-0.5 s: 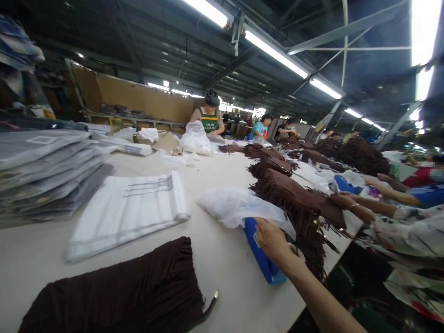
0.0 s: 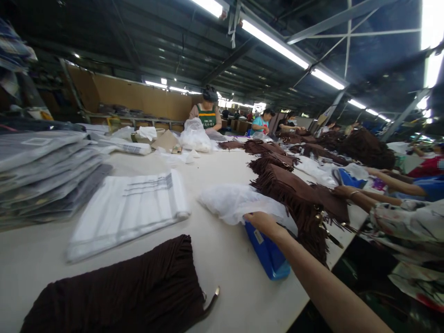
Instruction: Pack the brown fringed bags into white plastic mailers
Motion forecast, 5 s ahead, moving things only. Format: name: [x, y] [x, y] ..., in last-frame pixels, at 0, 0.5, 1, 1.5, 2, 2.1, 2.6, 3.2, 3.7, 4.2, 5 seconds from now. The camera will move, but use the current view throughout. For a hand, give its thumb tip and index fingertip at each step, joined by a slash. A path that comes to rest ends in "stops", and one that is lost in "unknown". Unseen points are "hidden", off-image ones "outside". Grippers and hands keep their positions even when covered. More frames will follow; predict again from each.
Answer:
small clear plastic bag: hidden [230, 296] outside outside outside [109, 316] [125, 294] [101, 304] [122, 293] [119, 294] [130, 288]

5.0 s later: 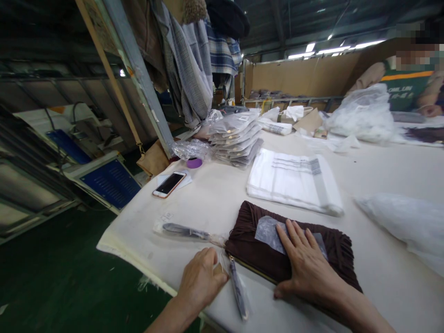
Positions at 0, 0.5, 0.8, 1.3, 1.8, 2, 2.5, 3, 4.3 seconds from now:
brown fringed bag: [288, 252] [289, 252] [291, 250] [289, 245] [289, 242] [288, 242] [288, 240] [290, 241] [289, 249]
small clear plastic bag: [284, 238] [286, 237] [288, 236] [288, 232] [290, 232] [290, 230] [290, 230] [292, 233] [289, 237]
left hand: [216, 274]/[216, 269] [215, 284]/[217, 273] [230, 267]/[233, 260] [261, 268]/[257, 254] [279, 261]/[273, 240] [283, 260]/[269, 231] [268, 270]/[267, 255] unknown
right hand: [279, 291]/[277, 227] [288, 264]/[272, 231] [287, 260]/[274, 230] [287, 258]/[274, 228] [289, 257]/[276, 228] [290, 256]/[275, 229] [293, 256]/[277, 231] [291, 256]/[276, 231] [288, 268]/[274, 233]

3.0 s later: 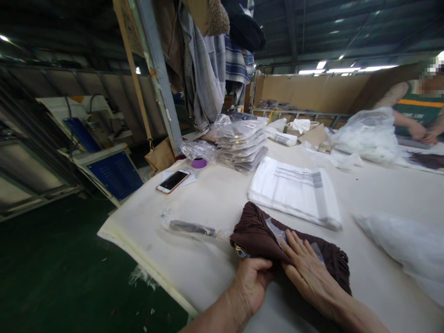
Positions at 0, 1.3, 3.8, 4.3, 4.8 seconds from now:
brown fringed bag: [286, 248] [284, 255] [281, 243] [282, 240] [282, 240]
small clear plastic bag: [289, 240] [285, 244] [293, 251] hidden hidden
right hand: [286, 262]/[273, 236] [282, 274]/[271, 238] unknown

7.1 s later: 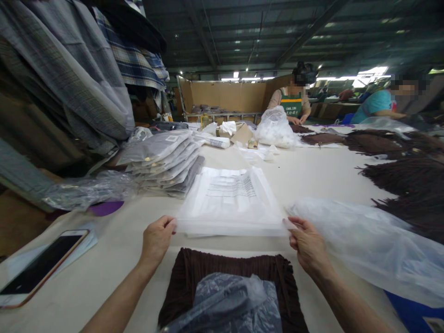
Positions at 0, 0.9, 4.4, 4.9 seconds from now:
brown fringed bag: [234, 294] [234, 294] outside [228, 325]
white plastic mailer: [229, 202] [232, 205] [246, 311] [232, 306]
left hand: [176, 221]/[177, 224] [187, 232]/[188, 234] outside outside/[169, 327]
right hand: [285, 219]/[288, 221] [283, 240]/[282, 247] unknown

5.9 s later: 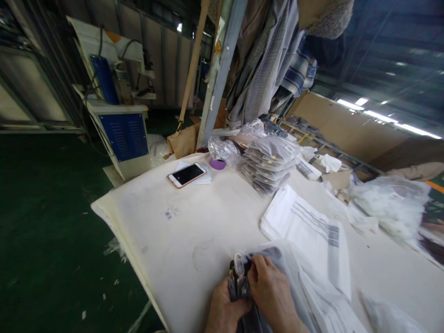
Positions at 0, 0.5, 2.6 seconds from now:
brown fringed bag: [267, 298] [265, 300] [282, 332]
white plastic mailer: [298, 294] [295, 292] [288, 304]
left hand: [252, 304]/[250, 277] [244, 310]/[249, 275] outside/[266, 312]
right hand: [258, 268]/[251, 268] [251, 256]/[248, 262] unknown

